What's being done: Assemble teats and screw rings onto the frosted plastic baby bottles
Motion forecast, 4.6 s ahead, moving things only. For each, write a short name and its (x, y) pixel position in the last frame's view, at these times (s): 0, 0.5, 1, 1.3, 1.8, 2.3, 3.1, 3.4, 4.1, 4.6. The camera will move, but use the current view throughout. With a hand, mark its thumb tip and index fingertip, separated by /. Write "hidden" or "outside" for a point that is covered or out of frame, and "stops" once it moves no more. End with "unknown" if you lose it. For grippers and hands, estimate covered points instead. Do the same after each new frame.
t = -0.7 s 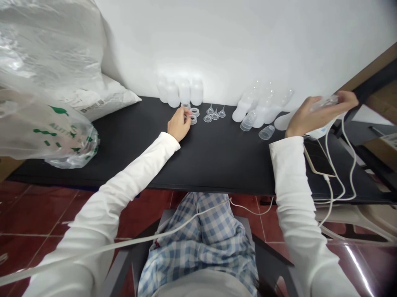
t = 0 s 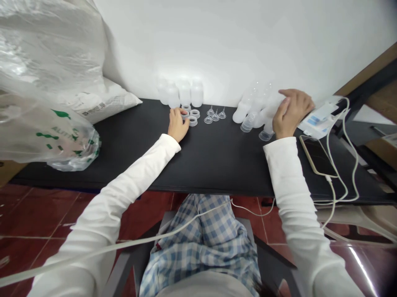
translucent screw ring: (193, 121) (193, 121) (193, 121) (193, 121) (193, 121) (198, 124) (195, 120) (198, 122) (204, 127) (205, 126)
left hand: (187, 117)/(185, 114) (187, 119)/(186, 114) (189, 120)/(188, 115) (191, 122)/(190, 115) (199, 129)/(200, 119) (198, 128)/(202, 121) (194, 112)/(193, 118) (200, 115)/(199, 119) (208, 127)/(207, 122) (207, 128)/(205, 122)
right hand: (288, 98)/(278, 93) (278, 95)/(273, 98) (272, 86)/(272, 94) (272, 90)/(272, 92) (212, 125)/(205, 121) (210, 125)/(204, 119) (210, 123)/(208, 120) (206, 124)/(205, 122) (206, 125)/(207, 119) (207, 125)/(208, 120)

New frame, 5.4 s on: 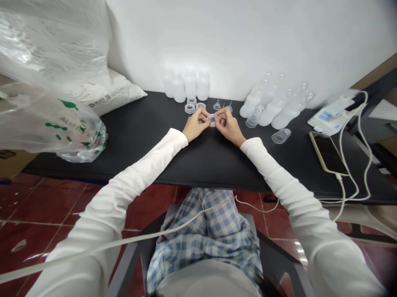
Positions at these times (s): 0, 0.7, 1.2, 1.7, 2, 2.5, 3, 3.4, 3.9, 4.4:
left hand: (212, 122)/(208, 118) (212, 121)/(210, 119) (211, 123)/(209, 120) (211, 123)/(209, 118) (210, 125)/(210, 118) (210, 125)/(212, 119) (214, 122)/(207, 120) (211, 123)/(206, 128) stops
right hand: (212, 120)/(215, 116) (212, 118)/(213, 115) (211, 122)/(211, 120) (210, 121)/(210, 119) (209, 122)/(212, 121) (212, 124)/(215, 125) (215, 117)/(216, 112) (213, 120)/(213, 116) (214, 119)/(212, 116) (212, 120)/(209, 119)

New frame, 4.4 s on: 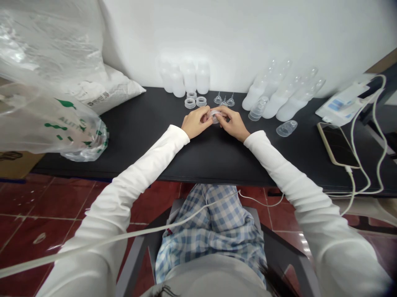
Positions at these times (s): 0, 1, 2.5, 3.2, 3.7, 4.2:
left hand: (212, 118)/(207, 121) (212, 120)/(206, 123) (213, 117)/(209, 118) (214, 116)/(208, 119) (213, 117)/(207, 119) (213, 114)/(213, 111)

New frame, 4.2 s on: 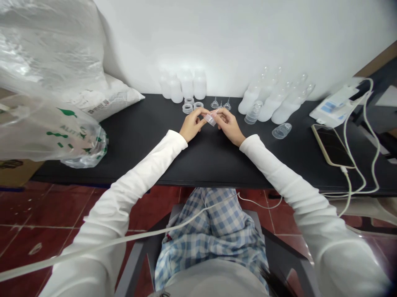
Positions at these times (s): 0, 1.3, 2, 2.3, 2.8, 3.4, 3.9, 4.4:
translucent screw ring: (210, 120) (213, 124) (220, 112) (217, 116) (219, 112) (218, 114) (222, 126) (225, 118)
clear silicone teat: (212, 119) (214, 122) (224, 115) (222, 120) (225, 115) (224, 115) (227, 126) hidden
frosted baby bottle body: (176, 89) (177, 90) (201, 108) (206, 107) (201, 108) (202, 116) (207, 125) (208, 118)
left hand: (210, 118)/(210, 116) (181, 101)/(171, 93) (195, 113)/(194, 98) (204, 116)/(200, 101) (198, 118)/(198, 102) (199, 118)/(198, 112) (205, 127)/(201, 118) (208, 123)/(204, 109)
right hand: (213, 114)/(212, 114) (209, 126)/(213, 121) (217, 120)/(218, 104) (214, 123)/(216, 107) (217, 118)/(219, 102) (220, 118)/(215, 108) (219, 113)/(215, 113) (228, 105)/(220, 114)

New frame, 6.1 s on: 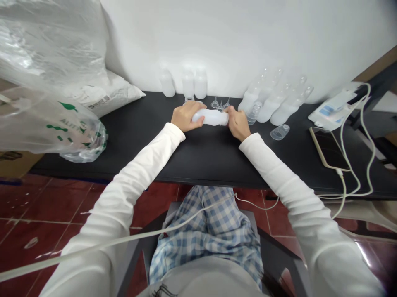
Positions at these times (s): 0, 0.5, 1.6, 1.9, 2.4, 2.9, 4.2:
translucent screw ring: (225, 118) (218, 113) (218, 111) (217, 115) (224, 116) (225, 113) (228, 128)
clear silicone teat: hidden (224, 113) (223, 112) (223, 117) hidden hidden (234, 129)
frosted baby bottle body: (208, 117) (202, 113) (203, 112) (201, 115) (208, 114) (211, 112) (212, 127)
left hand: (206, 116)/(204, 109) (192, 102)/(200, 110) (192, 101)/(197, 107) (193, 101)/(198, 110) (208, 117)/(207, 106) (209, 121)/(213, 105) (212, 131)/(211, 120)
right hand: (229, 107)/(219, 113) (215, 120)/(214, 108) (215, 115)/(217, 105) (212, 120)/(216, 114) (225, 105)/(227, 123) (226, 107)/(223, 111) (254, 100)/(253, 99)

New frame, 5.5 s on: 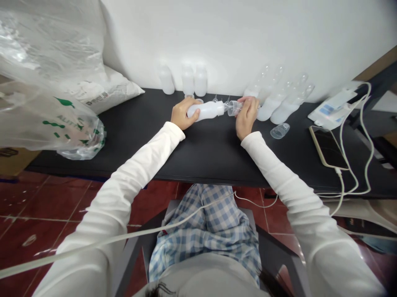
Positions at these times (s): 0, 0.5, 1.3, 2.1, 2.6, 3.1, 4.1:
translucent screw ring: (221, 108) (221, 112) (227, 118) (220, 115) (226, 118) (220, 119) (224, 121)
frosted baby bottle body: (203, 111) (205, 115) (211, 117) (205, 116) (210, 117) stops
clear dome cap: (234, 108) (228, 111) (230, 118) (226, 114) (228, 118) (223, 120) (227, 122)
left hand: (201, 109)/(201, 106) (200, 101)/(203, 115) (211, 120)/(209, 110) (198, 101)/(204, 112) (209, 116)/(207, 109) (197, 102)/(204, 111) (200, 102)/(203, 107)
right hand: (254, 99)/(238, 103) (234, 102)/(231, 105) (227, 103)/(227, 112) (222, 109)/(222, 108) (229, 102)/(224, 118) (221, 111)/(219, 110) (230, 98)/(221, 110)

